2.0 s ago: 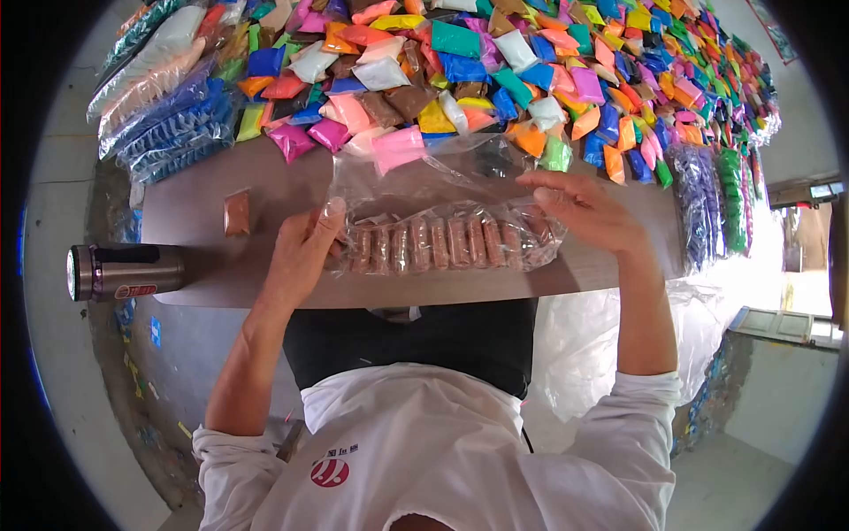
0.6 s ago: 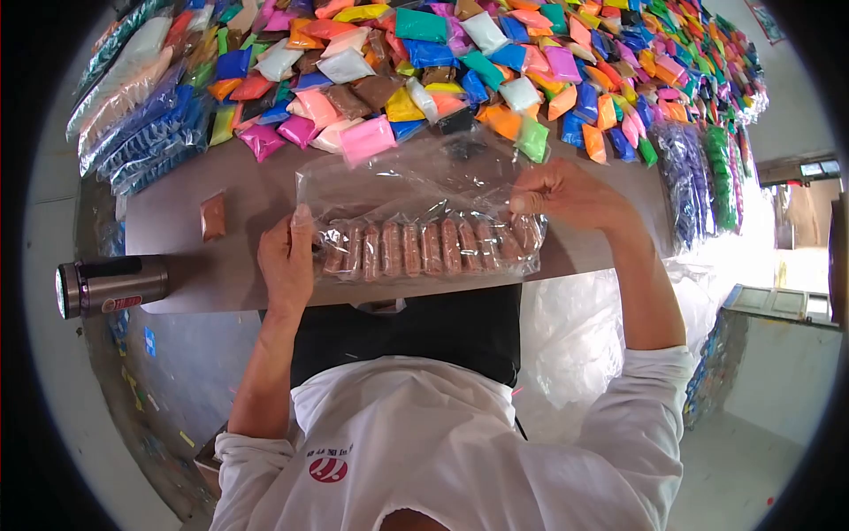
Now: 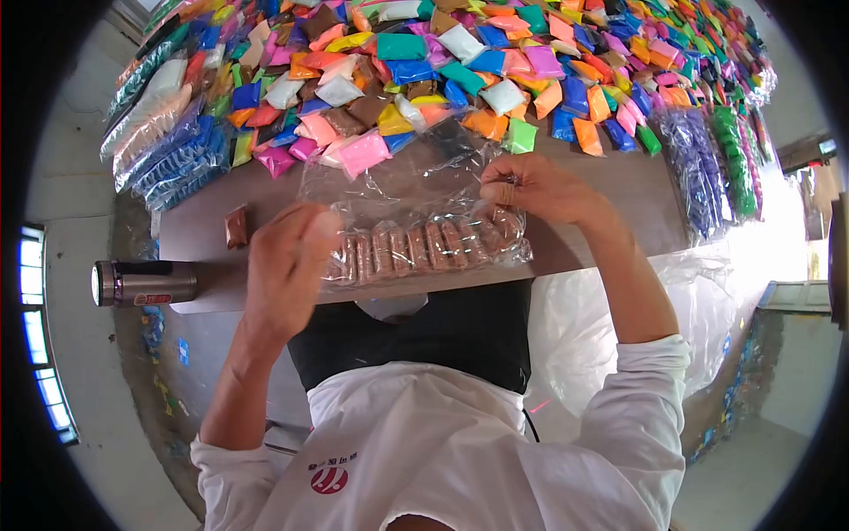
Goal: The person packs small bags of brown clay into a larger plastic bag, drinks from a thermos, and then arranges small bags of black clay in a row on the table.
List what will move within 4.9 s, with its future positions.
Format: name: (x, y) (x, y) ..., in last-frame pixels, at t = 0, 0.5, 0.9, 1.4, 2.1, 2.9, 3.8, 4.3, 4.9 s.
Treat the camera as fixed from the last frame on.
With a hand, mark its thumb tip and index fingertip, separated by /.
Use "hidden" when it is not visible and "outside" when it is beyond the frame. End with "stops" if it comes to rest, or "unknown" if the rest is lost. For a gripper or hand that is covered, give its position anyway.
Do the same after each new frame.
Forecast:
large clear plastic bag of brown clay packets: (414, 232) (437, 218) (447, 221) (452, 217) (449, 222) (393, 238) (394, 242) (380, 239) (371, 242)
left hand: (332, 216)/(329, 235) (497, 216)/(471, 212) (506, 203)/(484, 200) (509, 203)/(489, 219) (518, 207)/(494, 226) (276, 187)/(299, 213) (332, 253)/(332, 272) (308, 234)/(316, 255) (316, 238)/(318, 248)
right hand: (481, 197)/(488, 193) (526, 164)/(519, 165) (509, 152)/(510, 175) (523, 186)/(508, 198) (510, 168)/(499, 176) (442, 244)/(442, 169) (363, 267)/(370, 245) (347, 233)/(353, 217) (240, 195)/(247, 184)

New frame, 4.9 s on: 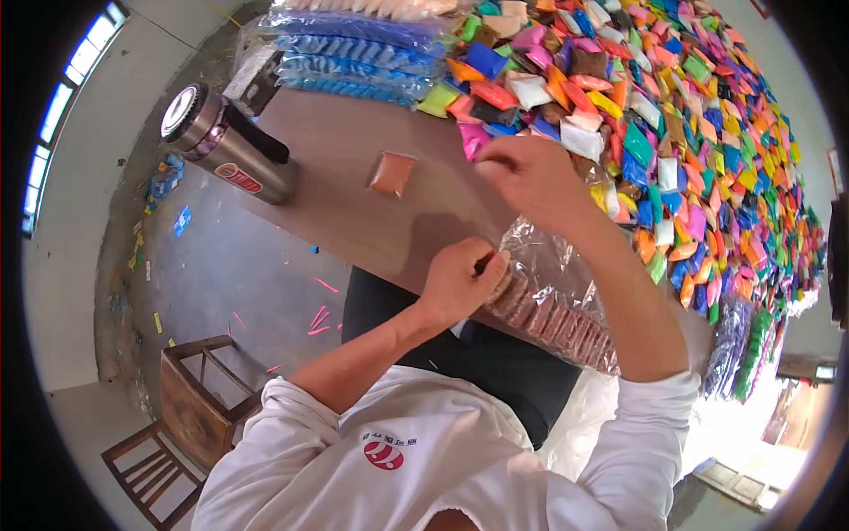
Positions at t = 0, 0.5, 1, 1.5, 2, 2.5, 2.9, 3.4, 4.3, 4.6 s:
large clear plastic bag of brown clay packets: (554, 295) (532, 296) (569, 308) (565, 310) (566, 320) (567, 323) (567, 325) (531, 291) (521, 291) (521, 293)
small brown clay packet: (393, 174) (404, 149) (626, 262) (574, 281) (569, 300) (573, 302) (570, 309) (526, 260) (535, 269) (534, 283)
left hand: (503, 257)/(491, 262) (499, 261)/(492, 267) (501, 259)/(489, 268) (500, 260)/(485, 270) (501, 262)/(489, 271) (504, 261)/(487, 272) (507, 264)/(491, 274) (449, 210)/(443, 228) (506, 338)/(497, 354) (521, 346)/(512, 360)
right hand: (481, 171)/(483, 161) (405, 181)/(417, 158) (637, 254)/(628, 257) (573, 265)/(576, 280) (576, 284)/(573, 299) (585, 286)/(578, 299) (572, 298)/(553, 309) (530, 245)/(514, 261) (536, 255)/(532, 258) (528, 270)/(535, 269)

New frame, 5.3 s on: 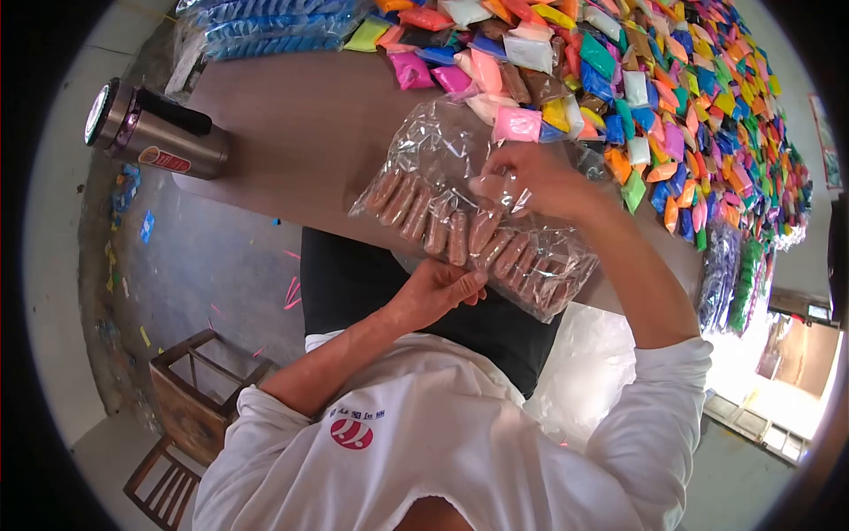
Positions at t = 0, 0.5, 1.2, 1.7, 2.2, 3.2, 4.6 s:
large clear plastic bag of brown clay packets: (475, 223) (473, 233) (485, 224) (496, 228) (505, 211) (496, 215) (520, 215)
small brown clay packet: (486, 226) (480, 252) (485, 245) (486, 247) (510, 231) (488, 237) hidden
left hand: (483, 276)/(475, 302) (484, 289)/(484, 288) (484, 273)/(481, 298) (496, 283)/(492, 298) (525, 264)/(514, 298) (527, 277)/(517, 307) (489, 195)/(477, 192)
right hand: (474, 199)/(484, 185) (477, 239)/(488, 234) (509, 182)/(506, 205) (538, 265)/(534, 243) (561, 242)/(557, 194) (494, 235)/(478, 198) (541, 244)/(565, 227)

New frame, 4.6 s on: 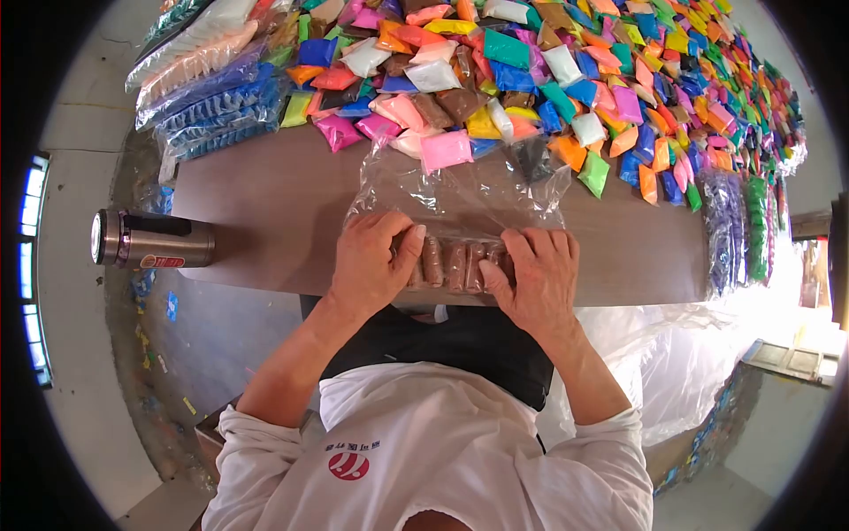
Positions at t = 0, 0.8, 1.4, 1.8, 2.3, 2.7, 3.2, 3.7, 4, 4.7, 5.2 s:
large clear plastic bag of brown clay packets: (455, 242) (450, 239) (450, 249) (448, 257) (452, 271) (447, 250) (437, 249) (440, 248) (446, 247) (458, 240) (459, 238)
left hand: (418, 232)/(408, 232) (429, 233)/(404, 241) (432, 251)/(406, 256) (431, 251)/(405, 256) (427, 252)/(412, 250) (416, 258)/(406, 240) (349, 281)/(369, 277) (331, 280)/(354, 309) (353, 293)/(362, 323) (351, 292)/(366, 307) (353, 293)/(365, 306)
right hand: (486, 264)/(508, 240) (454, 252)/(474, 245) (460, 168)/(467, 134) (458, 164)/(467, 160) (467, 309)/(467, 302) (464, 271)/(461, 267) (456, 261)/(443, 249) (451, 256)/(443, 251) (453, 268)/(449, 256) (560, 242)/(561, 230) (569, 216)/(566, 203)

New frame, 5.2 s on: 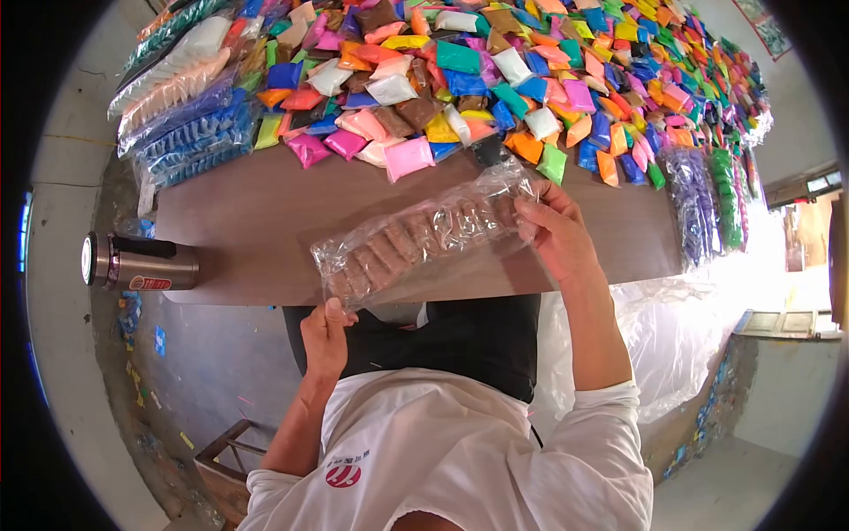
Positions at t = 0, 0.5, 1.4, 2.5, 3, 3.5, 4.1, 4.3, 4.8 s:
large clear plastic bag of brown clay packets: (427, 235) (427, 238) (423, 240) (429, 240) (428, 243) (408, 246) (409, 233) (406, 230) (433, 223)
left hand: (333, 298)/(346, 313) (334, 298)/(344, 313) (339, 298)/(348, 311) (337, 300)/(347, 316) (339, 299)/(347, 314) (344, 302)/(348, 318) (292, 289)/(302, 305) (307, 253)/(306, 255) (397, 252)/(377, 219)
right hand: (527, 202)/(524, 191) (529, 214)/(540, 219) (511, 191)/(530, 137) (528, 208)/(534, 196) (541, 203)/(556, 170) (450, 251)/(474, 167) (435, 252)/(408, 201) stops

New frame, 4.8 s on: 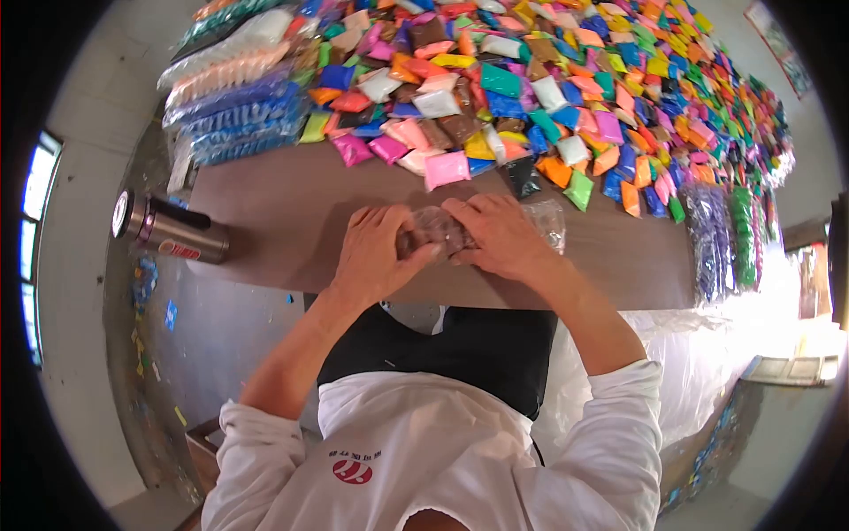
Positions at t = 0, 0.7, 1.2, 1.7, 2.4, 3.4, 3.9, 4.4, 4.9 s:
large clear plastic bag of brown clay packets: (464, 231) (509, 234) (478, 237) (572, 269) (587, 242) (779, 291) (787, 264) (765, 232) (782, 231)
left hand: (427, 253)/(413, 221) (427, 263)/(409, 248) (428, 268)/(416, 247) (383, 235)/(380, 240) (395, 242)/(388, 244) (581, 263)/(573, 265) (567, 256)/(565, 260) (564, 258)/(562, 262) (579, 260)/(576, 264)
right hand: (459, 257)/(449, 206) (457, 260)/(451, 226) (468, 255)/(452, 226) (576, 270)/(571, 257) (566, 277)/(579, 220) (771, 295)/(785, 290) (780, 263)/(792, 252) (760, 243)/(772, 232) (748, 249)/(748, 247)

